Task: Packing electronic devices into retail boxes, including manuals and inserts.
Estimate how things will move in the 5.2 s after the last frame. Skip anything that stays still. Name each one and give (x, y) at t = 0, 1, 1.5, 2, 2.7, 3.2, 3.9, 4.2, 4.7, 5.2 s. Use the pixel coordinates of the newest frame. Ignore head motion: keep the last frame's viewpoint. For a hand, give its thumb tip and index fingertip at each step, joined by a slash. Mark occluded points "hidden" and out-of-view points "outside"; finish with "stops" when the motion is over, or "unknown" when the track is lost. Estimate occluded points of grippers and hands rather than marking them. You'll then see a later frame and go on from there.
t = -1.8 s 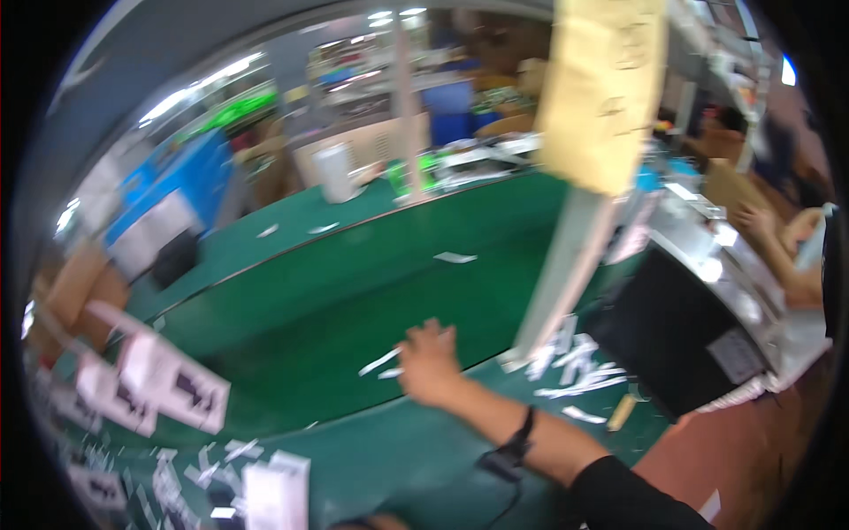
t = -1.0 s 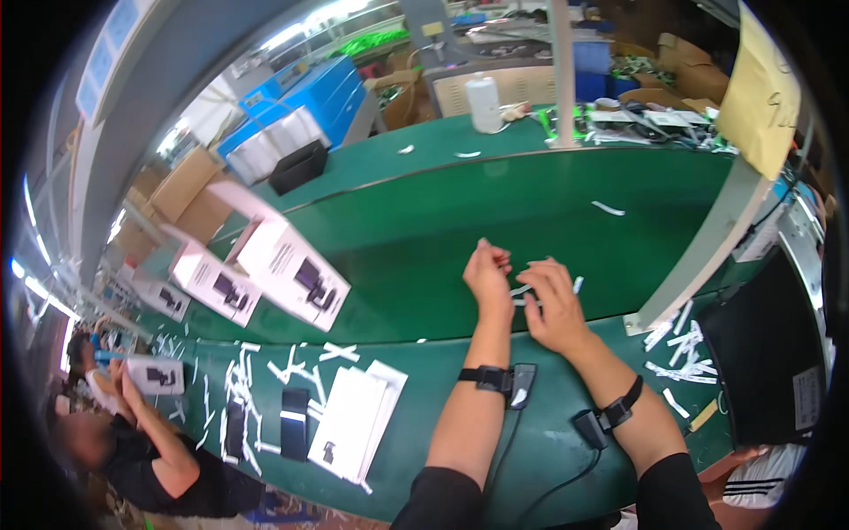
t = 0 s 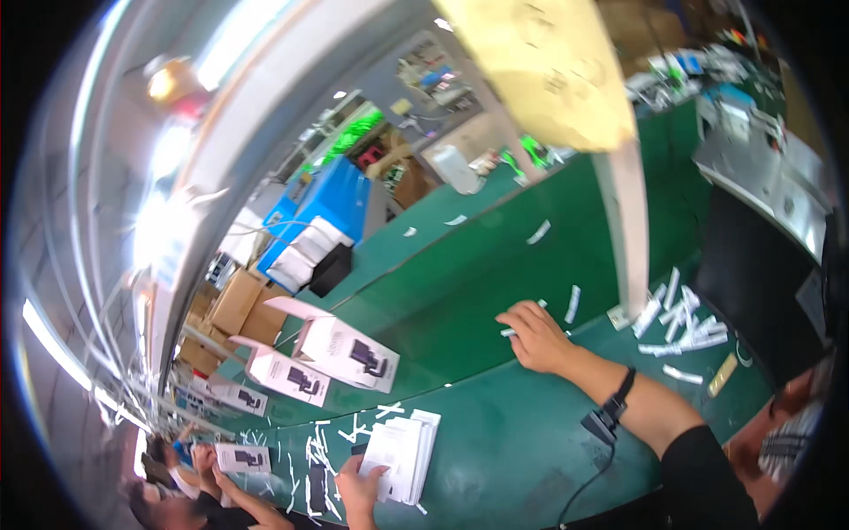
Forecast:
white retail box with blue lid: (346, 350) (383, 342) (467, 320) (438, 269) (451, 287) (465, 279) (495, 293) (509, 289) (505, 286) (511, 277)
white folded paper manual: (389, 460) (398, 360) (406, 281) (480, 294) hidden hidden hidden hidden hidden hidden
left hand: (382, 471)/(366, 464) (481, 447)/(463, 429) (414, 291)/(393, 288) (456, 288)/(436, 281) (427, 294)/(383, 276) (453, 279)/(399, 248) (457, 286)/(438, 273) (472, 304)/(455, 278) (494, 296)/(481, 284) (522, 301)/(496, 293)
right hand: (515, 338)/(501, 320) (406, 350)/(399, 278) (465, 312)/(471, 236) (486, 251)/(499, 214) (488, 251)/(490, 224) (499, 263)/(486, 235) (495, 264)/(501, 210) (504, 295)/(501, 256) (519, 285)/(525, 261) (529, 296)/(539, 268)

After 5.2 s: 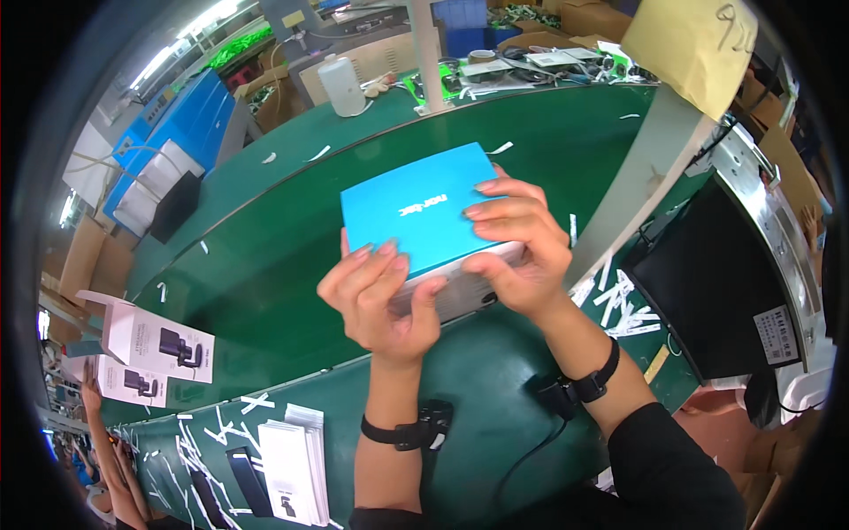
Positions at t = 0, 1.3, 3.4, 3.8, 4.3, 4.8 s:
white retail box with blue lid: (426, 238) (450, 221) (518, 198) stops
white retail box with blue lid: (158, 343) (158, 343) (293, 275) (287, 260) (296, 265) (272, 262)
white folded paper manual: (287, 472) (300, 459) (162, 303) (191, 217) (196, 194) (165, 244)
left hand: (443, 276)/(404, 263) (289, 485)/(269, 481) (204, 300)/(178, 295) (220, 264)/(211, 276) (228, 262)/(196, 252) (197, 267)/(162, 261)
right hand: (456, 270)/(477, 232) (515, 166)/(506, 158) (314, 260)/(348, 147) (308, 235)/(313, 177) (322, 249)/(297, 217) (308, 268)/(280, 244)

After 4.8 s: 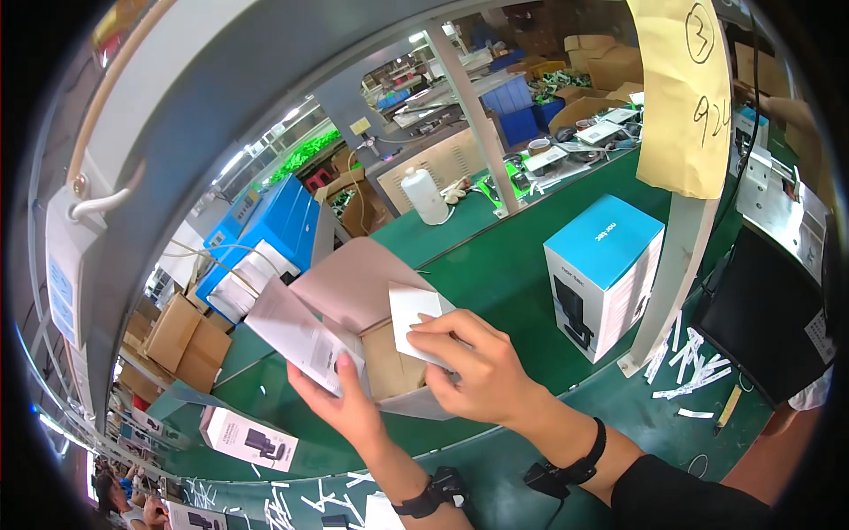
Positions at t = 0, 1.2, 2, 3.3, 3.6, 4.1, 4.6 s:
white retail box with blue lid: (398, 355) (425, 347) (424, 336) (433, 332) (448, 314) (444, 309) (435, 349)
white folded paper manual: (302, 337) (360, 361) (373, 338) (391, 338) (395, 329) (403, 327) hidden
left hand: (333, 358)/(296, 349) (347, 365)/(296, 351) (377, 349)/(364, 325) (394, 340)/(358, 326) (403, 325)/(361, 318) (410, 329)/(394, 310) (420, 297)/(394, 285)
right hand: (439, 359)/(417, 342) (460, 333)/(446, 318) (475, 339)/(450, 329) (493, 312)/(479, 300) (501, 306)/(488, 290) (483, 295)/(480, 275) (522, 262)/(524, 209)

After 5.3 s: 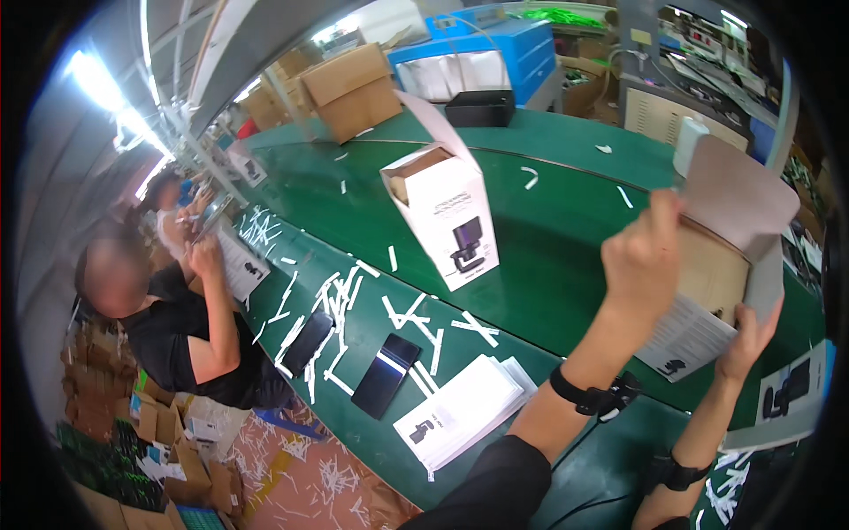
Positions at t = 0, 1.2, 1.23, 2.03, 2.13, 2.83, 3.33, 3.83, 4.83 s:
white retail box with blue lid: (699, 298) (711, 300) (710, 300) (704, 314) (715, 311) (725, 325) (732, 318) (742, 315) (739, 335)
left hand: (665, 208)/(661, 198) (692, 298)/(685, 264) (694, 303)/(686, 277) (672, 243)/(668, 223) (679, 254)/(675, 226) (700, 309)/(696, 256) (698, 292)/(698, 271) (724, 346)/(728, 320) (723, 322)/(735, 311)
right hand: (740, 308)/(759, 270) (723, 301)/(724, 278) (720, 300)/(715, 282) (734, 282)/(761, 260) (712, 294)/(757, 269) (712, 328)/(740, 298) (730, 317)/(748, 296) (763, 337)/(758, 324) (774, 334)/(774, 331)

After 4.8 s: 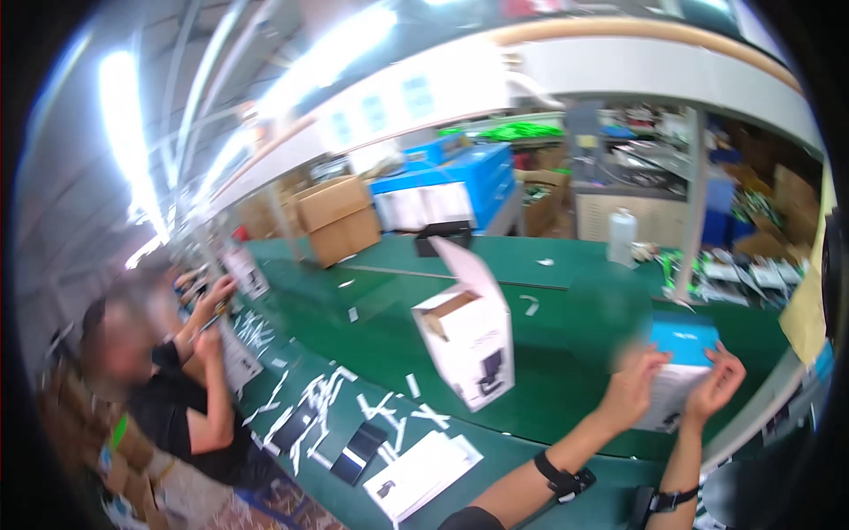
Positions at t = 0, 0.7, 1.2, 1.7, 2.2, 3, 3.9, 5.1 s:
white retail box with blue lid: (675, 375) (757, 365) stops
white retail box with blue lid: (468, 344) (468, 344) (488, 351) (560, 363) (577, 366) (578, 364) (583, 358) (614, 375)
white folded paper manual: (415, 476) (415, 476) (415, 476) (429, 470) (534, 325) (574, 285) (561, 296) hidden
left hand: (654, 369)/(663, 357) (575, 462)/(579, 440) (466, 414)/(439, 387) (418, 468)/(394, 452) (492, 319)/(462, 292) (548, 319)/(548, 288) (571, 318)/(555, 277) (606, 360)/(606, 342)
right hand: (721, 361)/(722, 358) (516, 374)/(566, 320) (503, 376)/(561, 315) (592, 363)/(655, 301) (569, 356)/(625, 310) (581, 358)/(616, 308) (625, 366)/(643, 332) (650, 364)/(655, 355)

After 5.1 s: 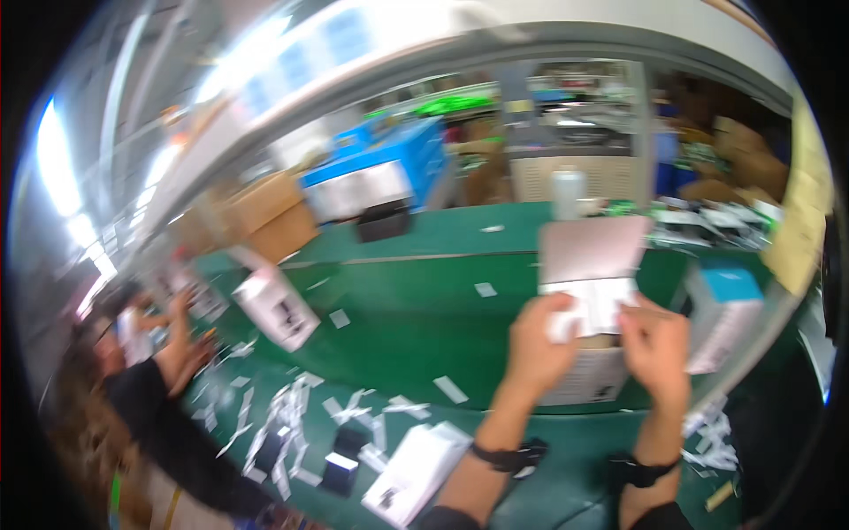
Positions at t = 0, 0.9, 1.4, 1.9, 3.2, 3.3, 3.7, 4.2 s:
white retail box with blue lid: (586, 338) (593, 346) (597, 341) (612, 336) (626, 330) (620, 330) (637, 325) (639, 334)
left hand: (572, 323)/(568, 304) (568, 359)/(562, 321) (574, 345)/(565, 307) (609, 359)/(606, 340) (631, 361)/(621, 342) (625, 361)/(615, 347) (635, 337)/(631, 334) (620, 358)/(629, 335)
right hand: (621, 320)/(624, 310) (595, 386)/(609, 311) (613, 349)/(624, 318) (637, 353)/(644, 335) (676, 348)/(655, 340) (668, 355)/(652, 343) (656, 340)/(663, 331) (667, 323)/(666, 321)

